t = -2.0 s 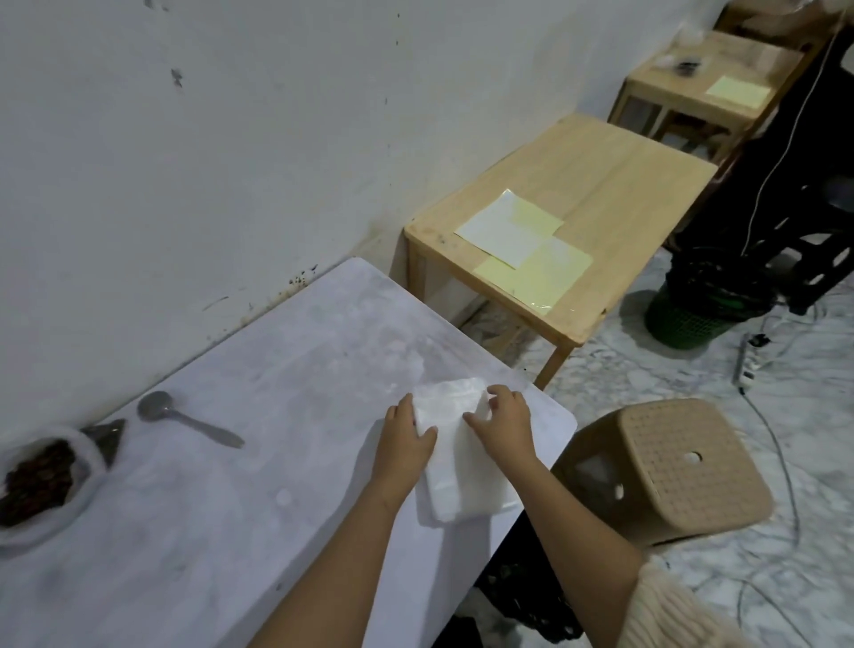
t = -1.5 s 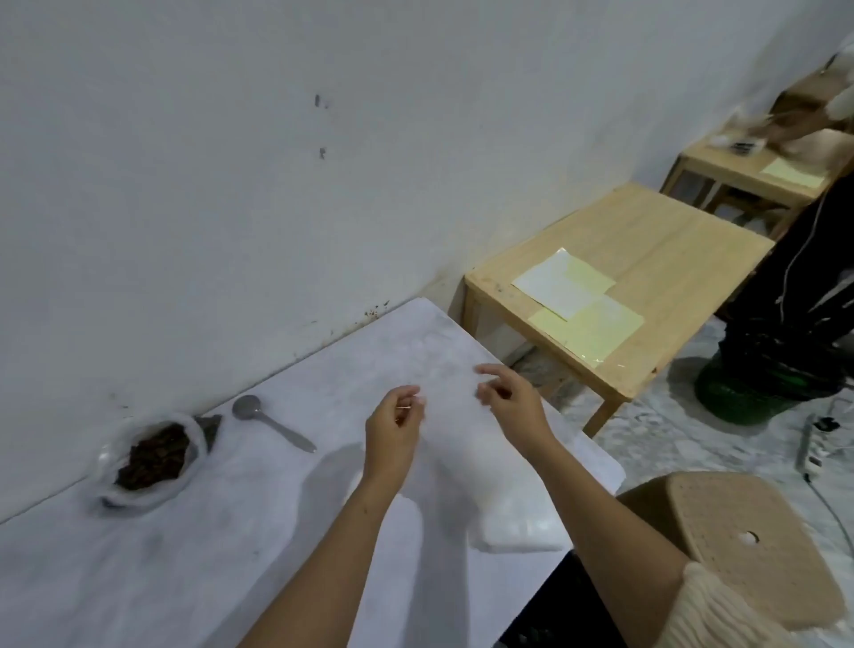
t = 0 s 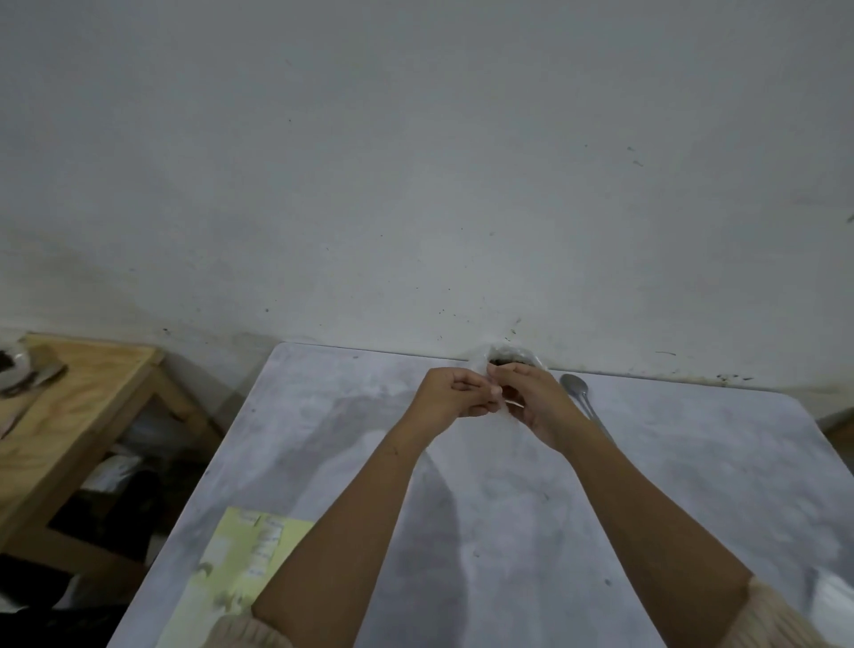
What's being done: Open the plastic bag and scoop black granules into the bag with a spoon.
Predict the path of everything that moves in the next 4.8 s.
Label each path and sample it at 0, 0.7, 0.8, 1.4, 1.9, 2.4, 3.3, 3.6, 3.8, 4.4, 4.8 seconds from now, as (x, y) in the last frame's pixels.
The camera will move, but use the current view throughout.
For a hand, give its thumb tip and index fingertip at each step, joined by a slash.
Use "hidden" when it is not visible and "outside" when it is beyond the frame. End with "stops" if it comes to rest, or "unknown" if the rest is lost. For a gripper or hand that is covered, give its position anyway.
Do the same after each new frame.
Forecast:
clear zip plastic bag: (483, 434) (498, 416) (509, 412) (512, 400) (507, 384) (472, 392) (489, 386) (496, 386) (502, 386) (467, 384) (464, 382)
metal spoon: (587, 404) (587, 404) (587, 404) (587, 404) (587, 404) (587, 404) (588, 398) (590, 404) (595, 401) (557, 367) (531, 385)
left hand: (498, 393)/(497, 391) (494, 400)/(495, 411) (494, 404)/(504, 411) (522, 378)/(519, 371) (532, 415)/(493, 329) (500, 410)/(486, 345) (507, 408)/(492, 349) (515, 407)/(496, 350) (522, 408)/(500, 351) (489, 405)/(464, 345) (488, 403)/(463, 343)
right hand: (486, 369)/(485, 381) (533, 390)/(523, 403) (544, 395)/(538, 410) (542, 378)/(521, 379) (500, 381)/(496, 360) (461, 396)/(480, 374) (596, 418)/(602, 411) (605, 424)/(603, 428) (612, 419)/(607, 423) (579, 366)/(572, 367) (558, 380)/(545, 384)

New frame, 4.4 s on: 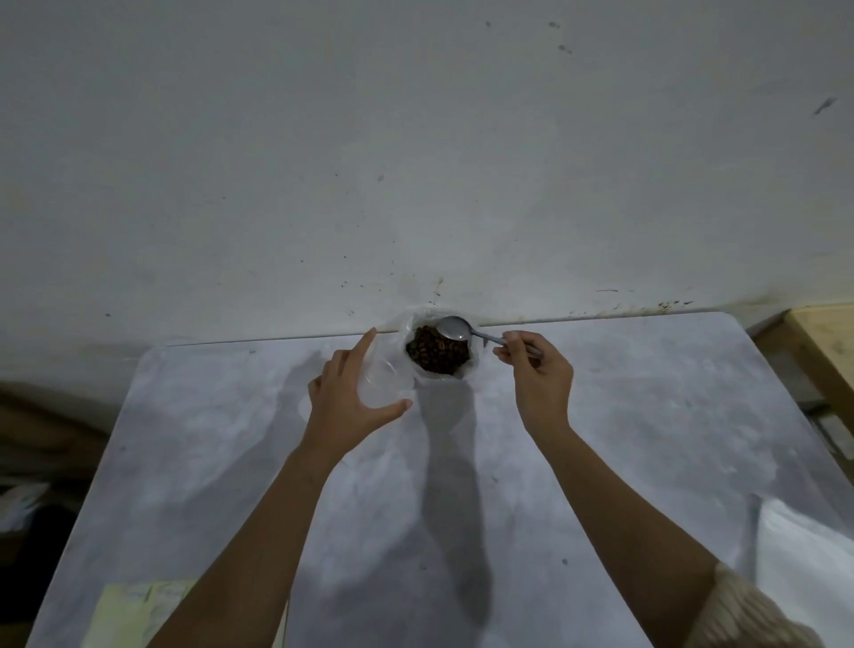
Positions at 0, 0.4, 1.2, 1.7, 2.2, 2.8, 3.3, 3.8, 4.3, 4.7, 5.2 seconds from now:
clear zip plastic bag: (382, 379) (379, 378) (419, 348) (382, 357) (383, 359) (394, 354) (385, 370) (390, 364) (411, 372) (377, 373) (382, 372)
metal spoon: (488, 338) (462, 358) (472, 315) (471, 342) (476, 342) (478, 319) (471, 363) (478, 335) (476, 339) (464, 353) (461, 363)
left hand: (413, 398)/(373, 328) (411, 396)/(371, 326) (436, 364)/(410, 294) (404, 376)/(374, 310) (405, 377)/(378, 311) (416, 375)/(384, 307) (406, 389)/(379, 320) (414, 384)/(386, 317) (432, 389)/(408, 315) (403, 389)/(365, 315) (413, 383)/(372, 305)
right hand: (514, 334)/(505, 337) (492, 348)/(478, 356) (498, 291)/(488, 305) (491, 333)/(479, 339) (517, 323)/(499, 334) (516, 293)/(497, 310) (495, 347)/(479, 356) (521, 319)/(505, 328) (526, 320)/(507, 329) (494, 354)/(483, 352) (485, 357)/(484, 350)

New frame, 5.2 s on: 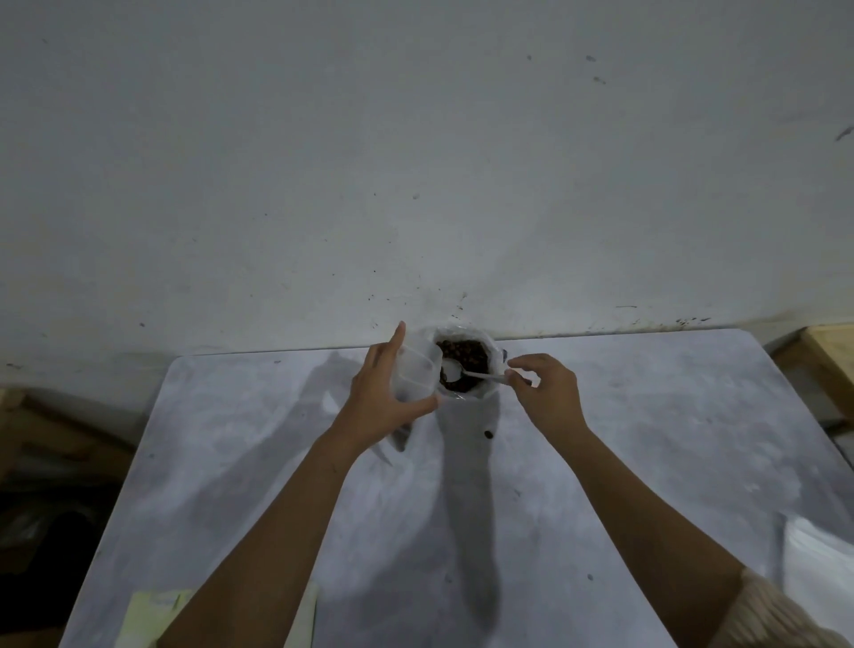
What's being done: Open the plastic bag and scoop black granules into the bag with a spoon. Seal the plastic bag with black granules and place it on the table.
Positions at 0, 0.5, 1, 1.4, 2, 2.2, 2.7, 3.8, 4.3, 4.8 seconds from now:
clear zip plastic bag: (411, 385) (422, 386) (392, 436) (385, 457) (395, 456) (405, 469) (435, 500) (501, 566) stops
left hand: (442, 396)/(402, 320) (426, 363)/(417, 319) (372, 385)/(368, 375) (380, 410)/(377, 395) (372, 410)/(373, 419) (382, 417)/(384, 422) (428, 458)/(428, 455) (470, 495)/(460, 471) (768, 541)/(755, 511) (812, 574)/(792, 516)
right hand: (510, 371)/(508, 365) (446, 358)/(449, 329) (422, 388)/(422, 388) (400, 411)/(403, 402) (425, 426)/(429, 421) (439, 425)/(438, 435) (445, 468)/(459, 463) (511, 498)/(515, 476) outside outside

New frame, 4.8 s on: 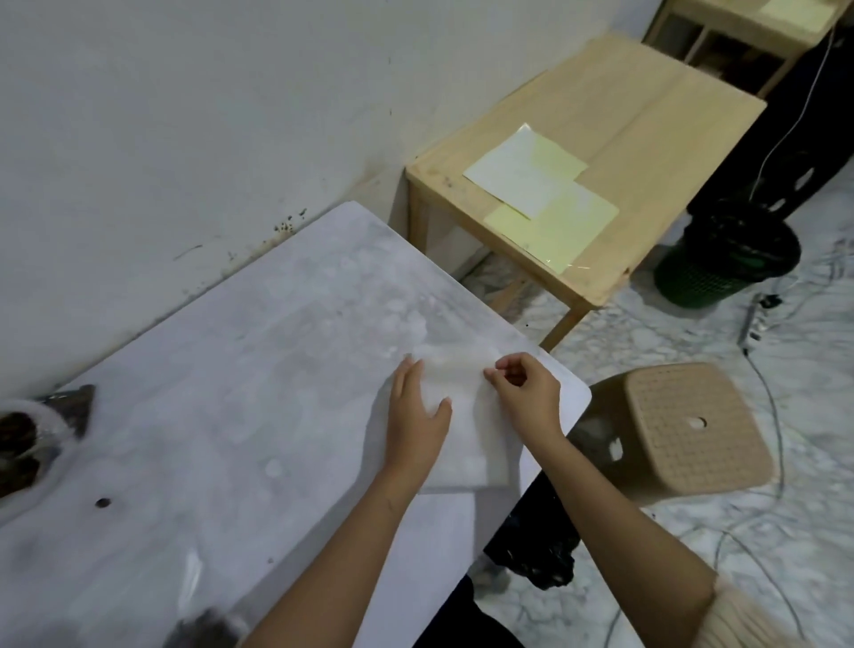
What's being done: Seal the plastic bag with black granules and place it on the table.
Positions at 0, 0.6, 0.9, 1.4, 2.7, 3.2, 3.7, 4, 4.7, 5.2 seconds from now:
clear zip plastic bag: (464, 421) (461, 417) (393, 405) outside outside outside outside outside outside outside
left hand: (443, 396)/(419, 357) (442, 392)/(418, 354) (344, 354)/(350, 339) outside outside outside outside outside outside outside
right hand: (490, 367)/(496, 369) (488, 362)/(489, 349) (416, 328)/(404, 314) outside outside outside outside outside outside outside

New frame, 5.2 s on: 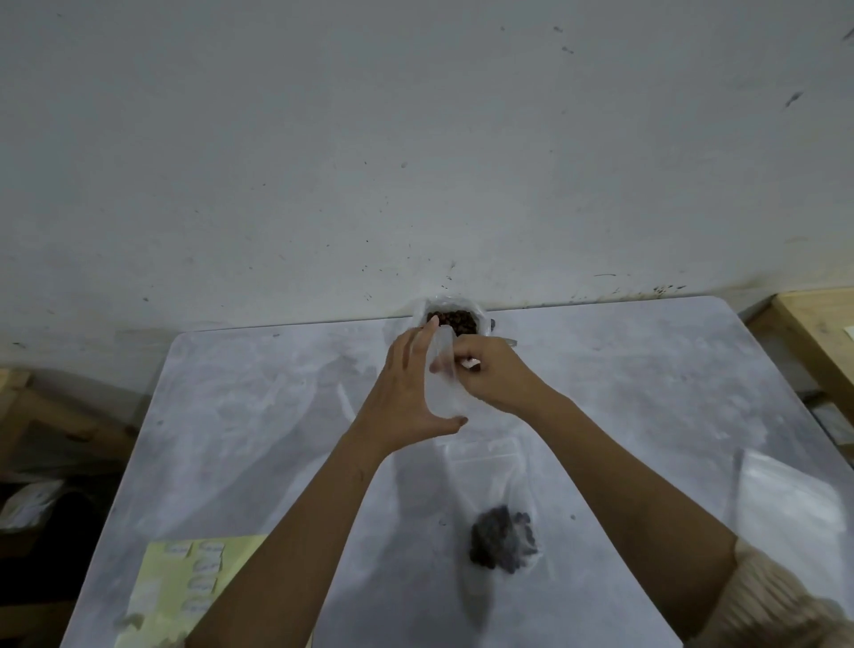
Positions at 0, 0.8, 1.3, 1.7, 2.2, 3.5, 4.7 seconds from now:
clear zip plastic bag: (440, 387) (417, 378) (428, 365) (425, 361) (426, 358) (417, 368) (428, 368)
metal spoon: (502, 341) (466, 337) (464, 328) (493, 312) (475, 336) (489, 326) (500, 330)
left hand: (469, 417)/(438, 318) (441, 392)/(419, 330) (455, 385)/(426, 326) (451, 377)/(422, 324) (448, 376)/(423, 321) (436, 381)/(417, 328) (450, 382)/(426, 325)
right hand: (453, 367)/(433, 376) (475, 334)/(475, 337) (474, 325)/(470, 319) (516, 310)/(502, 309) (506, 328)/(491, 328) (504, 331)/(494, 325) (541, 321)/(527, 320)

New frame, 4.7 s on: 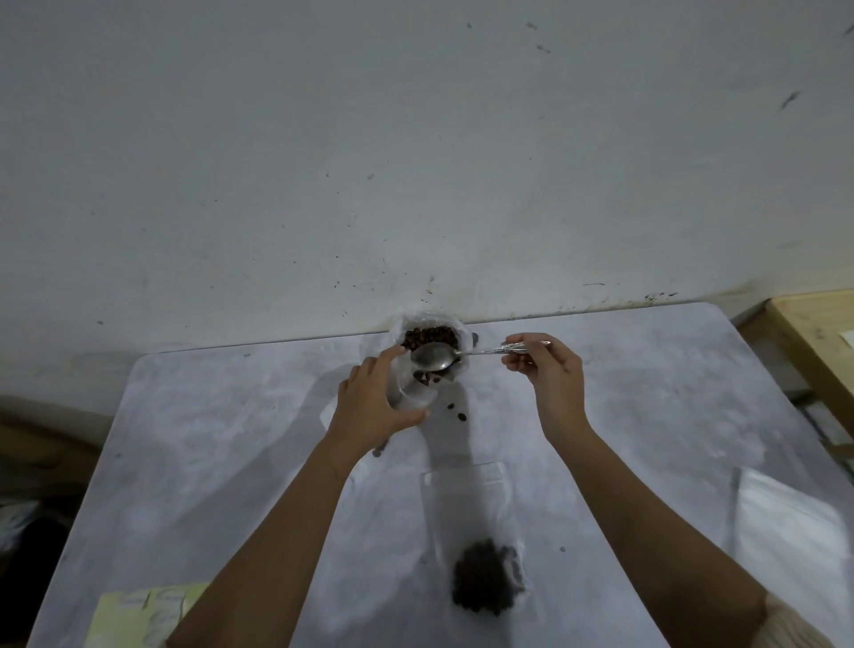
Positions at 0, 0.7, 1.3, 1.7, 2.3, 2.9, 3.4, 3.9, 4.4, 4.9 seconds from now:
clear zip plastic bag: (406, 393) (395, 397) (398, 395) (400, 394) (377, 396) (386, 389) (393, 397) (377, 416) (382, 426) (396, 439)
metal spoon: (480, 353) (454, 371) (475, 351) (471, 356) (450, 365) (445, 376) hidden hidden hidden hidden
left hand: (429, 407)/(403, 345) (418, 412)/(399, 353) (421, 409)/(399, 350) (426, 411)/(402, 346) (405, 406)/(371, 339) (420, 398)/(388, 334) (367, 360)/(364, 326) (347, 366)/(343, 347) (372, 384)/(363, 372) (383, 391)/(379, 377)
right hand: (525, 342)/(509, 342) (484, 366)/(468, 365) (525, 344)/(507, 344) (516, 344)/(498, 344) (476, 368)/(464, 365) (447, 363)/(440, 352) (423, 357)/(428, 332) (408, 365)/(409, 351) (391, 385)/(402, 368) (411, 392)/(421, 368)

